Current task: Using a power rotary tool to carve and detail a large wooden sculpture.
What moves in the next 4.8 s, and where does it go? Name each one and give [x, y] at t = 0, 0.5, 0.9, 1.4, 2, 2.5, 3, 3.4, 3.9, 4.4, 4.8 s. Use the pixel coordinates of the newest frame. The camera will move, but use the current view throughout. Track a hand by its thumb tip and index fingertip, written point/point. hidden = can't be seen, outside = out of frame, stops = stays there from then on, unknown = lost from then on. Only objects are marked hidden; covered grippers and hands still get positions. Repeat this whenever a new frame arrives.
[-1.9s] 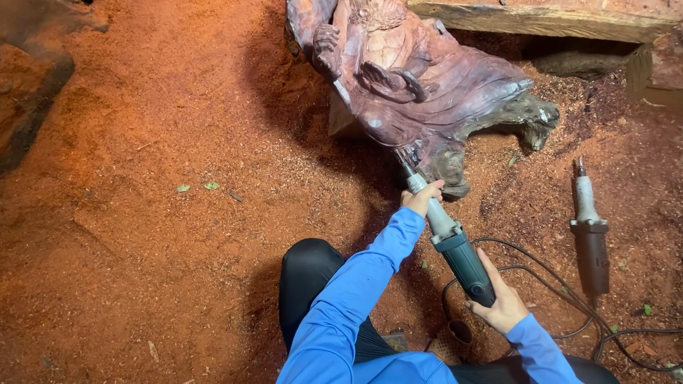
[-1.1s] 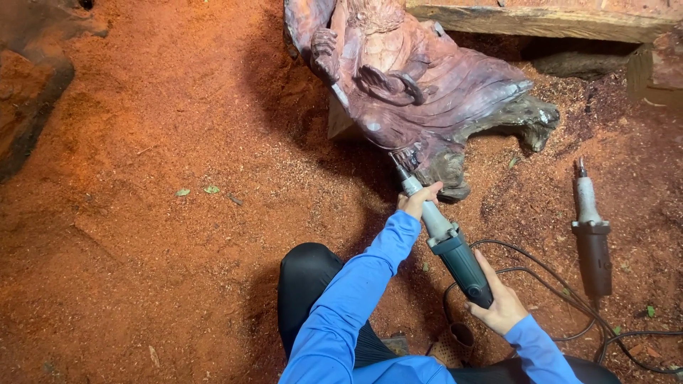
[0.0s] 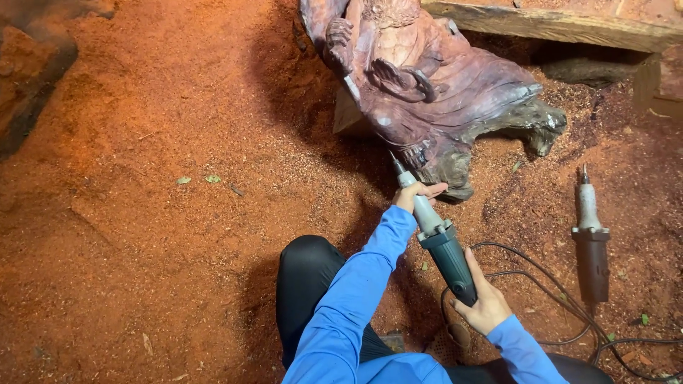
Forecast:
green and silver rotary grinder: [438, 236] [445, 243] [458, 250] [451, 245] [452, 250] [446, 246] [451, 254] stops
left hand: [423, 191]/[433, 193] [432, 199]/[445, 187] [452, 201]/[450, 183] [442, 197]/[446, 188] [440, 204]/[446, 185] [436, 199]/[443, 186] [443, 207]/[449, 192] [450, 198]/[428, 201] stops
right hand: [459, 305]/[469, 249] [467, 311]/[477, 256] [469, 321]/[494, 266] [464, 317]/[483, 261] [471, 320]/[488, 264] [460, 315]/[477, 261] [467, 324]/[484, 267] [457, 326]/[483, 268] [458, 323]/[476, 264] stops

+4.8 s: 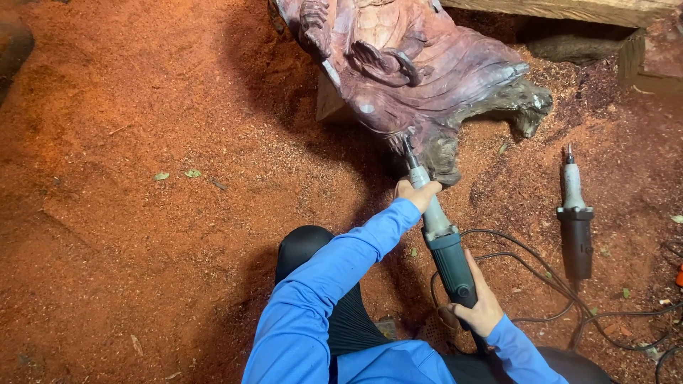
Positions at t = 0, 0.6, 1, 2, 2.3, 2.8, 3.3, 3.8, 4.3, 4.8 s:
right hand: [454, 309]/[466, 251] [441, 302]/[448, 270] [444, 302]/[448, 266] [442, 298]/[449, 267] [446, 300]/[453, 269] [445, 300]/[451, 269] [444, 302]/[450, 269] [445, 305]/[454, 267] [448, 298]/[465, 246] [453, 298]/[469, 244]

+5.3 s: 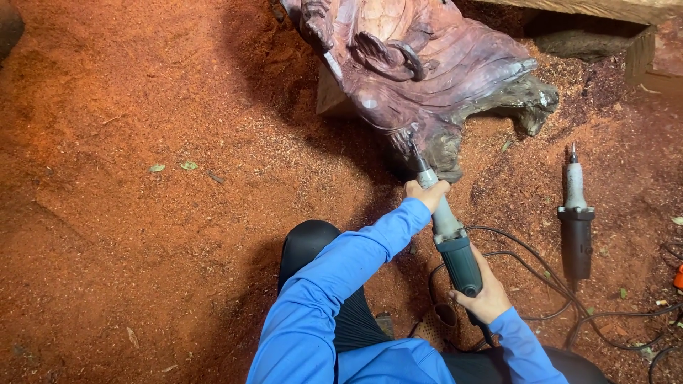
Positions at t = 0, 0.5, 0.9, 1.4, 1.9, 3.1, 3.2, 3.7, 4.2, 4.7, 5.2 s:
green and silver rotary grinder: [452, 241] [454, 240] [454, 241] [451, 239] [453, 240] [471, 221] [471, 220] [470, 219] [470, 224] [468, 228] [469, 232]
left hand: [444, 186]/[423, 186] [444, 186]/[422, 186] [444, 185]/[424, 187] [443, 185]/[428, 186] [447, 184]/[428, 186] [466, 166]/[432, 172] [464, 165]/[431, 171] [461, 163]/[429, 171] [463, 168]/[430, 174] [459, 172]/[431, 176] [462, 177]/[433, 179]
right hand: [455, 297]/[472, 243] [457, 298]/[473, 243] [458, 298]/[474, 244] [455, 295]/[471, 242] [454, 296]/[471, 243] [474, 280]/[488, 225] [474, 280]/[488, 223] [476, 278]/[490, 222] [471, 281]/[487, 226] stops

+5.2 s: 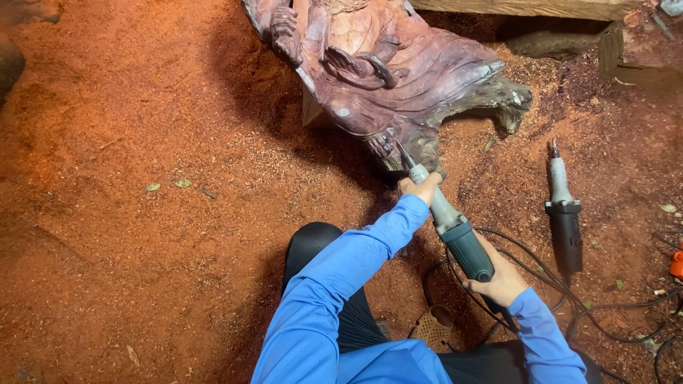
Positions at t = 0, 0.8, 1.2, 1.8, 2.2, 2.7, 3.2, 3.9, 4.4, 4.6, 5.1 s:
left hand: [443, 177]/[418, 181] [443, 183]/[413, 182] [439, 185]/[414, 186] [437, 183]/[412, 184] [441, 185]/[410, 182] [435, 185]/[411, 188] stops

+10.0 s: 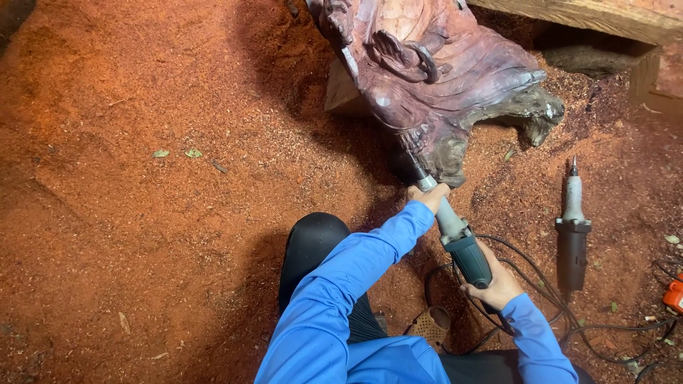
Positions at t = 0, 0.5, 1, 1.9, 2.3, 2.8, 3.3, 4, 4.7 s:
left hand: [449, 193]/[425, 191] [440, 189]/[447, 178] [444, 187]/[450, 170] stops
right hand: [456, 284]/[472, 236] [461, 294]/[477, 236] stops

